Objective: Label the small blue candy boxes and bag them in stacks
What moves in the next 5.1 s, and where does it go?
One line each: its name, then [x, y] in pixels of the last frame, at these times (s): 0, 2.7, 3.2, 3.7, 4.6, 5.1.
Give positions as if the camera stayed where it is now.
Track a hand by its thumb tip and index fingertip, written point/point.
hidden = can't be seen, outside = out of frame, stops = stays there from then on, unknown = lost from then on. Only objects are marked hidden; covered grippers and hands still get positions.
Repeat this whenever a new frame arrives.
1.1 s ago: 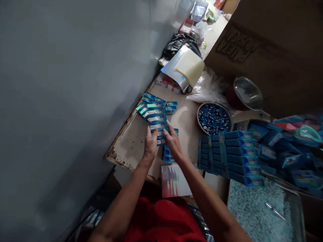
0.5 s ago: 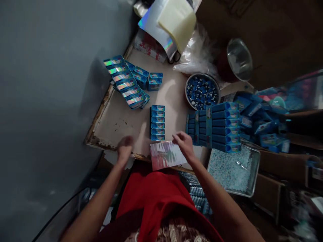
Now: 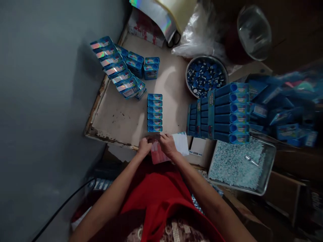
holographic label sheet: [169, 148] [162, 145] stops
black-handled scissors: [175, 39] [175, 39] [192, 45] [217, 54] [211, 58] [211, 58]
right hand: [160, 140]/[158, 138] [168, 38]/[172, 41] unknown

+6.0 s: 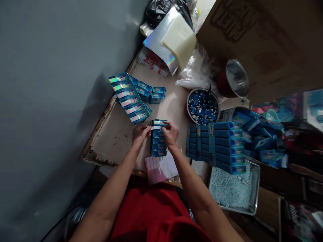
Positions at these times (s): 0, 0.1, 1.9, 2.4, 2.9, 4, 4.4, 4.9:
holographic label sheet: [161, 168] [161, 168] [161, 168] [161, 168] [161, 168] [164, 174] [164, 176] [161, 171]
black-handled scissors: [209, 94] [209, 94] hidden [215, 99] [253, 147] hidden hidden hidden

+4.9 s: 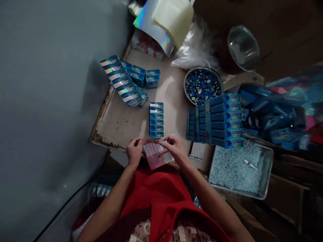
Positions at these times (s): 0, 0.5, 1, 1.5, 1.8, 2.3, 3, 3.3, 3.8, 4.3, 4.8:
holographic label strip: [150, 141] [153, 122] [153, 117] [156, 117] stops
holographic label strip: [163, 153] [159, 131] [157, 127] [160, 122] [155, 126] [153, 123] [156, 123] stops
left hand: [143, 138]/[143, 138] [149, 120]/[147, 123] [149, 115]/[148, 118] [143, 120]/[140, 121] [153, 125]/[153, 125] [148, 121]/[145, 124] [146, 129]/[144, 129] [157, 145]/[155, 142] stops
right hand: [160, 142]/[161, 145] [157, 119]/[158, 123] [157, 116]/[158, 118] [161, 110]/[166, 114] [157, 113]/[161, 118] [157, 121]/[162, 120] [161, 120]/[166, 120] [170, 140]/[168, 138] [166, 152]/[162, 147] [164, 149]/[161, 142] [167, 156]/[167, 156]

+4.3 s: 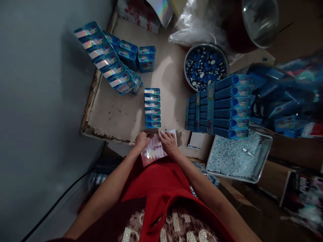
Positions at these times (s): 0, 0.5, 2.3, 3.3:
holographic label sheet: [158, 147] [161, 144] [152, 145] [152, 145]
holographic label strip: hidden [166, 146] [150, 118] [151, 118]
holographic label strip: hidden hidden [157, 126] [149, 125]
left hand: [152, 136]/[153, 135] [152, 135]/[152, 134] [141, 117]/[138, 117] [143, 122]/[142, 125]
right hand: [161, 140]/[157, 133] [164, 147]/[164, 147] [154, 114]/[161, 117] [153, 123]/[158, 119]

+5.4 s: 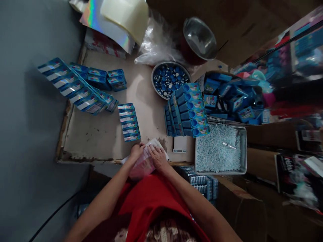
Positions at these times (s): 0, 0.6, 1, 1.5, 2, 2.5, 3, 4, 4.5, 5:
holographic label sheet: [145, 159] [145, 157] [151, 155] stops
holographic label strip: hidden [157, 154] [171, 142] [187, 87] stops
holographic label strip: hidden hidden hidden hidden [196, 99] [195, 96] [188, 95] stops
right hand: [152, 156]/[148, 148] [163, 158]/[163, 158] [179, 144]/[182, 147] [196, 85]/[195, 91] [193, 83]/[200, 82] [199, 77]/[203, 80] [196, 94]/[200, 86] [174, 153]/[171, 148] [164, 152]/[160, 143] [163, 151]/[159, 142]

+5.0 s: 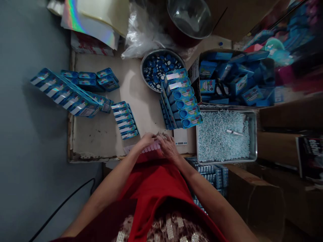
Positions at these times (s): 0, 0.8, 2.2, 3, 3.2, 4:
holographic label strip: hidden hidden hidden [189, 102] [183, 106] [178, 108]
left hand: [158, 139]/[157, 141] [155, 140]/[155, 141] [170, 95]/[167, 100] [180, 102]/[178, 104] [177, 105]/[172, 111] [172, 106]/[169, 112]
right hand: [161, 145]/[157, 137] [161, 149]/[159, 146] [182, 92]/[184, 94] [187, 68]/[194, 84] [181, 93]/[192, 90] [188, 103]/[192, 91]

